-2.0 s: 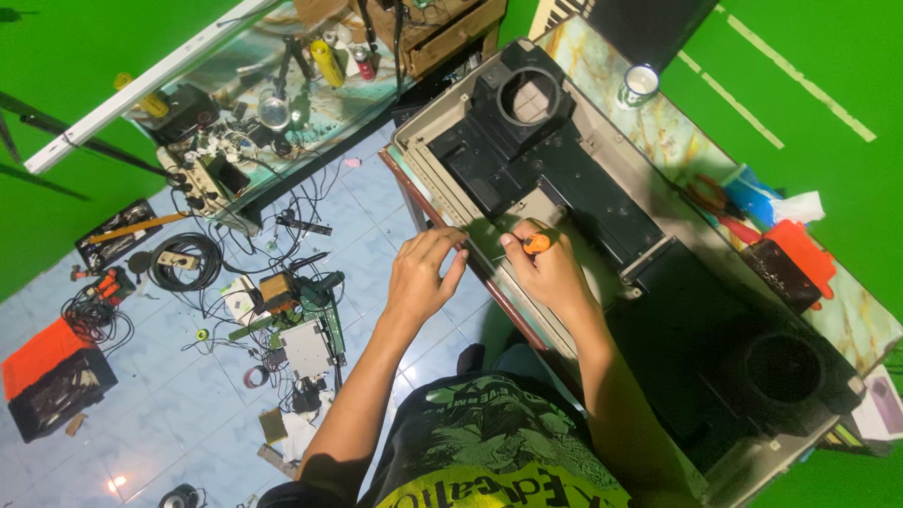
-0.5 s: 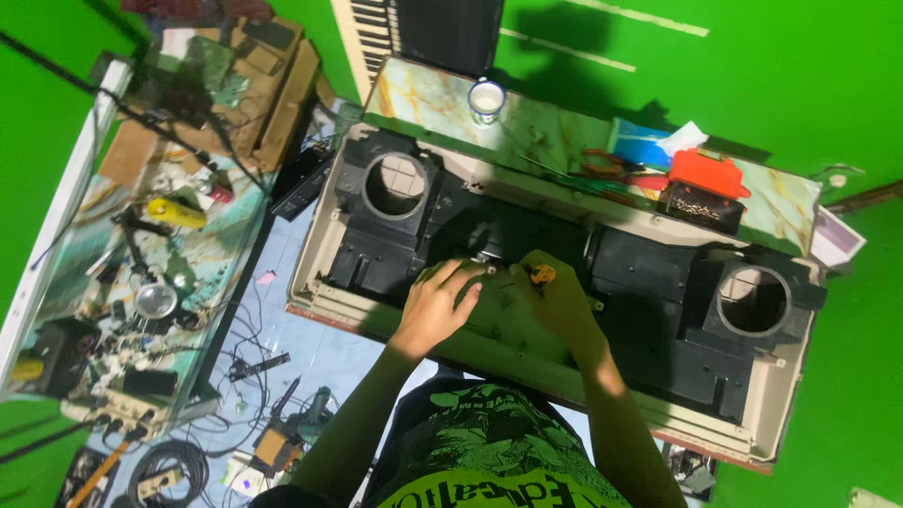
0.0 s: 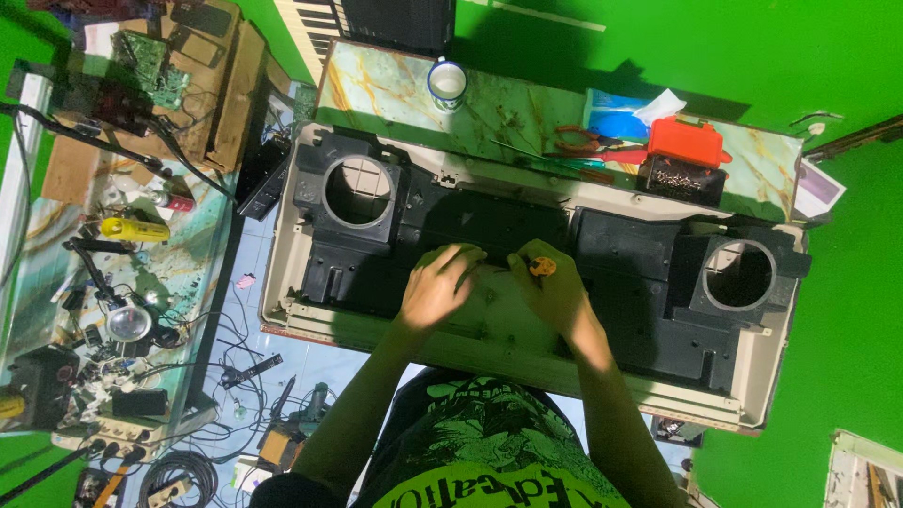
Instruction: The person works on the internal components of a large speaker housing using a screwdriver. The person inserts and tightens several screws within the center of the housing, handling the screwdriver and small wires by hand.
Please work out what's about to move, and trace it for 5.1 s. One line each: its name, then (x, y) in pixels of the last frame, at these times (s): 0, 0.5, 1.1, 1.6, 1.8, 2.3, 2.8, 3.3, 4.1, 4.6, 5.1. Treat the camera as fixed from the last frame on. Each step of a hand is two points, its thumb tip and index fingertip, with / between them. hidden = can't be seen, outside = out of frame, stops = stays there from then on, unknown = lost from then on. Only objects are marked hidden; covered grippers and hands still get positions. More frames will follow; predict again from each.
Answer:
orange-handled screwdriver: (540, 267) (522, 271) (511, 280) (510, 283) (510, 282) (508, 279) (505, 283) (508, 281) (496, 285) (497, 284) hidden
left hand: (470, 278)/(474, 256) (469, 280)/(478, 265) (486, 291)/(488, 273) (486, 293)/(489, 277) (488, 289)/(487, 275) (482, 286)/(482, 275) (482, 288)/(482, 276) (486, 287)/(485, 275) (480, 294)/(485, 274) (489, 291)/(491, 279) (483, 287)/(487, 269)
right hand: (511, 260)/(519, 260) (495, 266)/(498, 262) (487, 276)/(495, 275) (484, 280)/(490, 280) (484, 279)/(492, 278) (482, 277)/(488, 276) (481, 279)/(490, 280) (482, 277)/(488, 278) (475, 288)/(485, 271) (489, 286)/(506, 288) (488, 276)/(504, 273)

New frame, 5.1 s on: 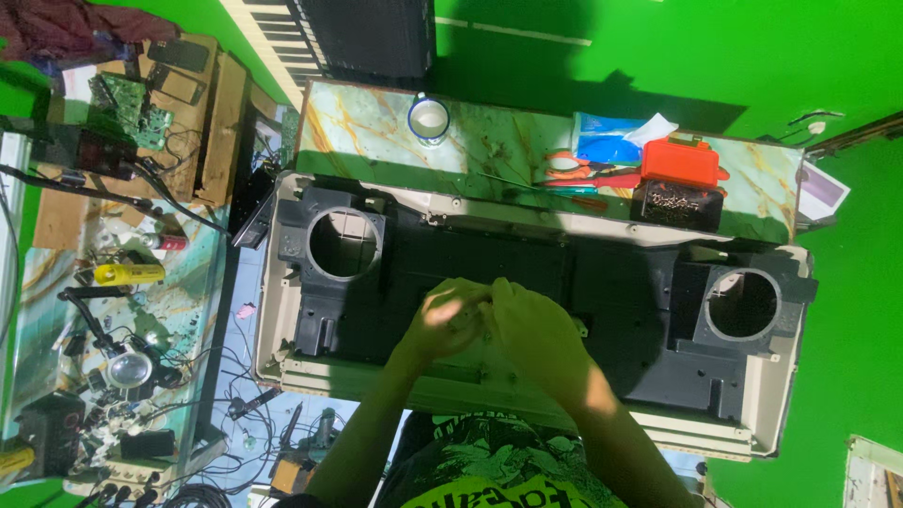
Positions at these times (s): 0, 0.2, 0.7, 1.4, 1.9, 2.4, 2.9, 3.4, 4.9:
left hand: (481, 316)/(484, 299) (488, 312)/(491, 293) (473, 304)/(480, 292) (482, 305)/(487, 287) (476, 303)/(482, 286) (473, 302)/(482, 293) (484, 305)/(487, 287) (475, 300)/(484, 281) (469, 299)/(482, 286)
right hand: (484, 309)/(500, 304) (484, 307)/(496, 301) (475, 304)/(496, 300) (476, 297)/(492, 296) (475, 297)/(491, 294) (474, 296)/(490, 292) (477, 295)/(492, 291) (475, 294)/(489, 290) (472, 289)/(490, 288)

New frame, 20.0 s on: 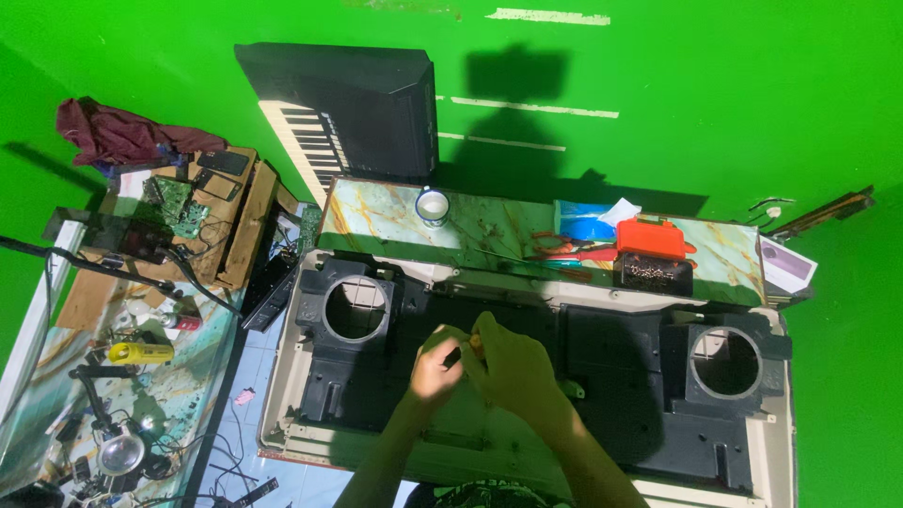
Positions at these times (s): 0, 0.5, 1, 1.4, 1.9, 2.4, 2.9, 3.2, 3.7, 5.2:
orange-handled screwdriver: (476, 341) (474, 342) (474, 347) (481, 349) stops
left hand: (464, 355)/(463, 344) (468, 362)/(469, 341) (468, 363)/(464, 349) (473, 368)/(467, 356) (474, 378)/(479, 357) (474, 377)/(475, 360) (473, 381)/(474, 355) (473, 376)/(478, 353) (475, 382)/(474, 358) (466, 374)/(465, 355)

